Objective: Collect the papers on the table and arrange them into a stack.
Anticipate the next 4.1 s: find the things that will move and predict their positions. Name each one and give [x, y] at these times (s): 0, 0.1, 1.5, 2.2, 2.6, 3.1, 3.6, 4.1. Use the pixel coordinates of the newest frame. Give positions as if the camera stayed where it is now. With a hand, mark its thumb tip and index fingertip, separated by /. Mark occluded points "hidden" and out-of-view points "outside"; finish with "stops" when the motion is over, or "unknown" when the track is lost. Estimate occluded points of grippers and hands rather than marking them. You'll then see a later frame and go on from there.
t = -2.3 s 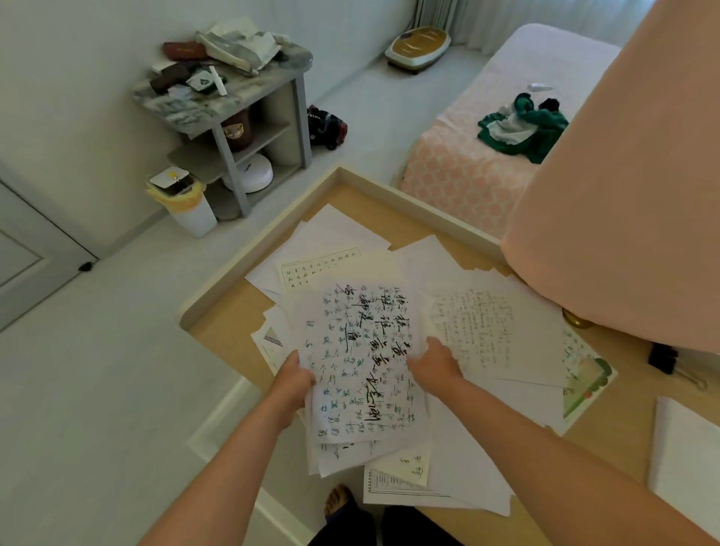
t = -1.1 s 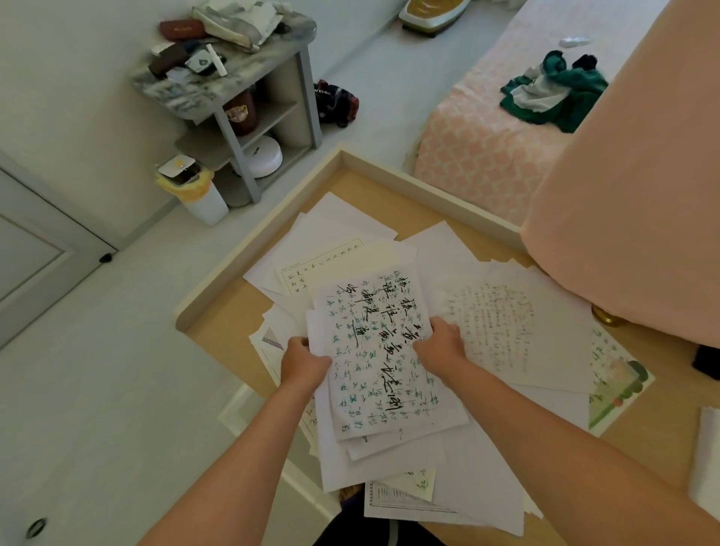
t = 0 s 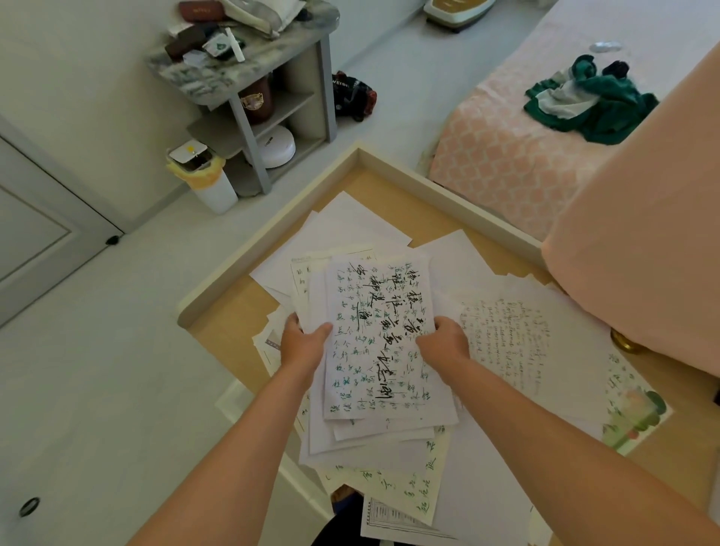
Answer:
bundle of papers with black and green calligraphy: [377, 343] [382, 342] [378, 389] [400, 404] [411, 392] [470, 411] [595, 397] [592, 408]
left hand: [328, 323]/[305, 314] [334, 326]/[325, 327] [336, 383]/[335, 368] [360, 389]/[358, 370] [387, 390]/[387, 380] [466, 389]/[465, 369] [604, 402]/[579, 362] [618, 424]/[580, 366]
right hand: [427, 343]/[425, 328] [429, 339]/[428, 329] [458, 397]/[468, 375] [471, 401]/[468, 390] [472, 390]/[503, 376] [551, 429]/[558, 404] [704, 438]/[719, 412] [680, 453]/[707, 422]

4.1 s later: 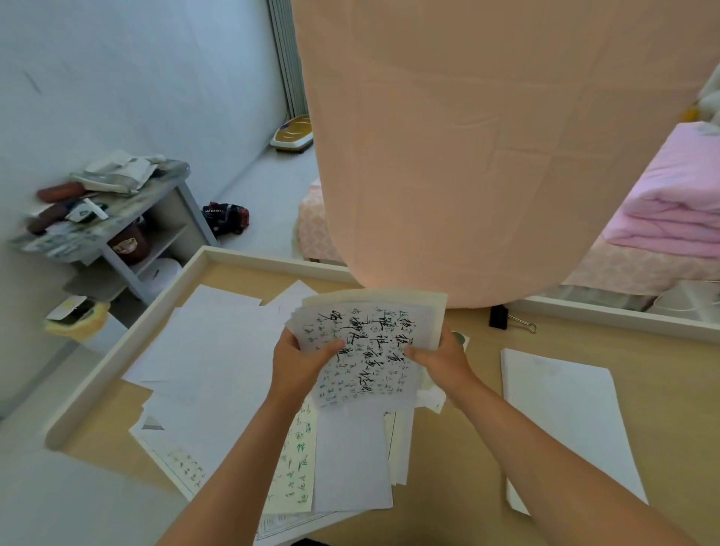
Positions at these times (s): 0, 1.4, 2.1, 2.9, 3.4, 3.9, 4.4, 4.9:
bundle of papers with black and green calligraphy: [368, 351] [347, 354] [574, 438] [600, 436] [514, 376] stops
thin sheet with small handwriting: [423, 356] [423, 356] [423, 356] [423, 356] [370, 368] [398, 387] [400, 405] [416, 409]
bunch of blank white sheets: hidden hidden hidden hidden [260, 381] [260, 381] [264, 384] [279, 378]
left hand: [344, 343]/[320, 320] [316, 353]/[319, 342] [517, 420]/[506, 404] [510, 395]/[484, 368] [354, 381]/[336, 347] [329, 401]/[331, 357] [258, 382]/[218, 356] [248, 380]/[246, 385]
right hand: [400, 349]/[412, 325] [401, 377]/[405, 357] [603, 443]/[615, 419] [578, 412]/[576, 385] [415, 373]/[423, 357] [385, 378]/[397, 358] [346, 363]/[345, 313] [368, 339]/[380, 336]

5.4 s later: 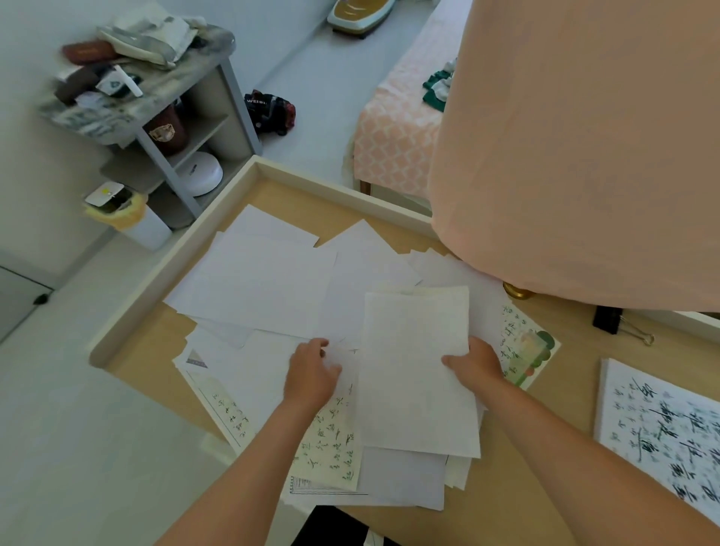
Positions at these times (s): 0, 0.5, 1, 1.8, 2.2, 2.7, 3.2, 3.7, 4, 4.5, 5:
bunch of blank white sheets: [419, 371] [409, 362] [396, 359] [428, 372] [432, 378] [431, 386] [430, 372] [419, 371] [425, 377] [430, 372] [430, 372]
papers with grid practice sheet on top: hidden hidden hidden hidden hidden hidden [300, 331] [302, 335] [304, 329] [281, 347] [260, 359]
left hand: [339, 363]/[324, 342] [318, 349]/[308, 326] [337, 398]/[361, 391] [308, 371]/[319, 364] [333, 351]/[322, 338] [374, 353]/[374, 352] [370, 381]/[352, 344] [325, 371]/[331, 365] [299, 370]/[311, 378] [264, 401]/[271, 396] [266, 416]/[274, 416]
right hand: [443, 357]/[450, 347] [443, 346]/[443, 339] [438, 329]/[421, 338] [471, 368]/[471, 359] [480, 374]/[478, 363] [481, 381]/[473, 371] [479, 383]/[484, 365] [467, 372]/[475, 359] [415, 369]/[420, 317] [345, 360]/[323, 342] [314, 352]/[306, 359]

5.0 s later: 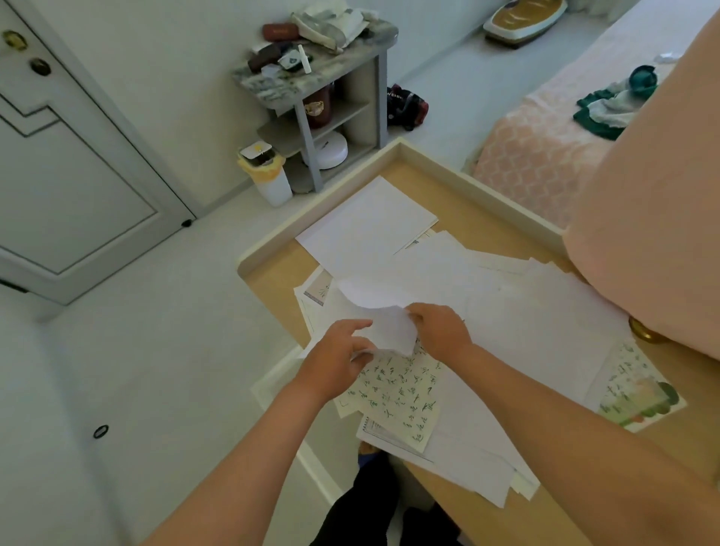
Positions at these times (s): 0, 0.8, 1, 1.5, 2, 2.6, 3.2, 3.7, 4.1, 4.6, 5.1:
papers with grid practice sheet on top: [377, 304] [426, 306] [462, 352] [523, 375] [511, 382] [544, 406] [578, 429] [582, 431] [537, 383] [490, 373] [476, 368]
sheet with green illustrated border: [638, 391] [638, 391] [638, 391] [638, 391] [638, 391] [638, 391] [638, 391] [638, 391] [638, 391] [638, 391] [624, 404]
small note with purple writing: hidden hidden hidden hidden hidden [497, 311] [495, 346] [471, 352] [456, 334] hidden hidden
left hand: [370, 352]/[376, 355] [393, 258]/[349, 233] [423, 310]/[419, 293] [482, 344]/[473, 323] [488, 345]/[473, 327] [516, 357]/[499, 357] [497, 309]/[492, 317] [455, 303]/[458, 303] [439, 331]/[440, 331] [457, 344]/[438, 351] [455, 338]/[456, 330]
right hand: [419, 317]/[409, 321] [473, 290]/[469, 278] [497, 329]/[504, 319] [577, 386]/[581, 369] [567, 386]/[585, 379] [577, 408]/[582, 393] [617, 429]/[619, 410] [626, 424]/[622, 407] [580, 393]/[583, 379] [535, 379]/[542, 357] [550, 351]/[584, 341]

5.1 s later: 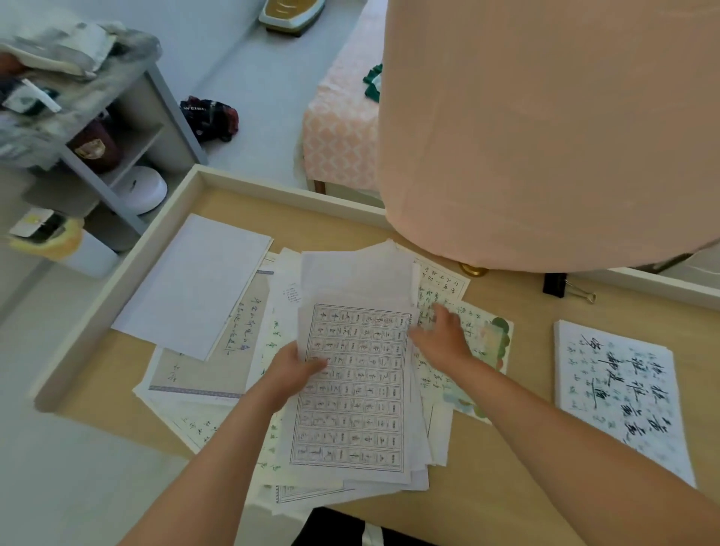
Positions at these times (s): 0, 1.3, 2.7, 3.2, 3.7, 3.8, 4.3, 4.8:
papers with grid practice sheet on top: [354, 381] [347, 368] [387, 324] [395, 349] [389, 345] [397, 337] [470, 346] [645, 430]
sheet with green illustrated border: [470, 355] [372, 298] hidden hidden hidden hidden hidden hidden
left hand: [326, 360]/[326, 350] [305, 359]/[297, 343] [358, 322]/[335, 303] [364, 341]/[326, 321] [337, 334]/[320, 307] [337, 327]/[327, 302] [419, 316]/[418, 305] [593, 400]/[567, 374]
right hand: [409, 328]/[433, 303] [400, 332]/[393, 331] [418, 330]/[428, 304] [434, 345]/[433, 305] [434, 351]/[428, 318] [443, 343]/[441, 313] [512, 349]/[522, 329] [682, 429]/[681, 399]

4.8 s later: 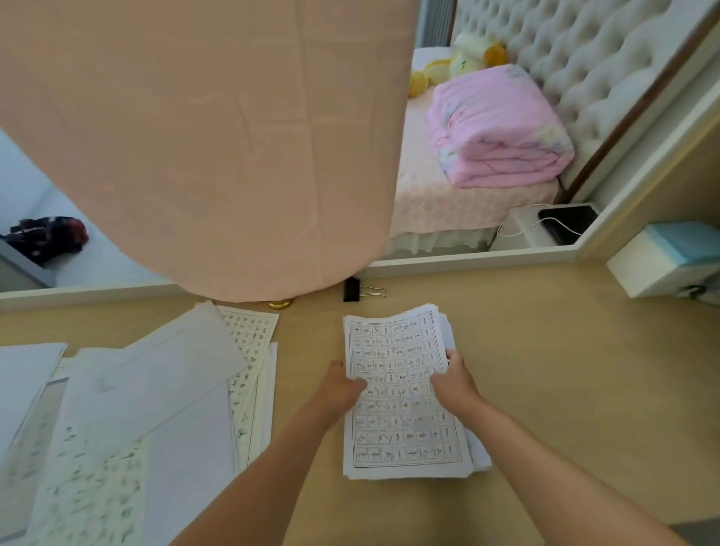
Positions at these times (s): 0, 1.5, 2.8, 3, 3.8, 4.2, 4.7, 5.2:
papers with grid practice sheet on top: [403, 392] [372, 372] stops
translucent sheet with faint writing: [163, 377] [198, 372] [197, 413] [163, 347] hidden hidden hidden hidden
beige sheet with purple border: [28, 462] [28, 462] [86, 424] [144, 428] [140, 443] [156, 437] hidden hidden
blank white sheet: [22, 383] [22, 383] [22, 383] [22, 383] [5, 419] [88, 439] [138, 479] [132, 477]
left hand: [364, 383]/[350, 369] [133, 455]/[107, 402] [70, 441]/[92, 423] [133, 425]/[150, 414] outside [60, 469]/[92, 447] [23, 517]/outside [22, 500]/[23, 503]
right hand: [439, 378]/[439, 353] [209, 376]/[235, 345] [192, 392]/[190, 382] [147, 385]/[163, 392] [151, 409]/[152, 406] [134, 381]/[132, 398] [141, 454]/[156, 433] [135, 457]/[134, 449]

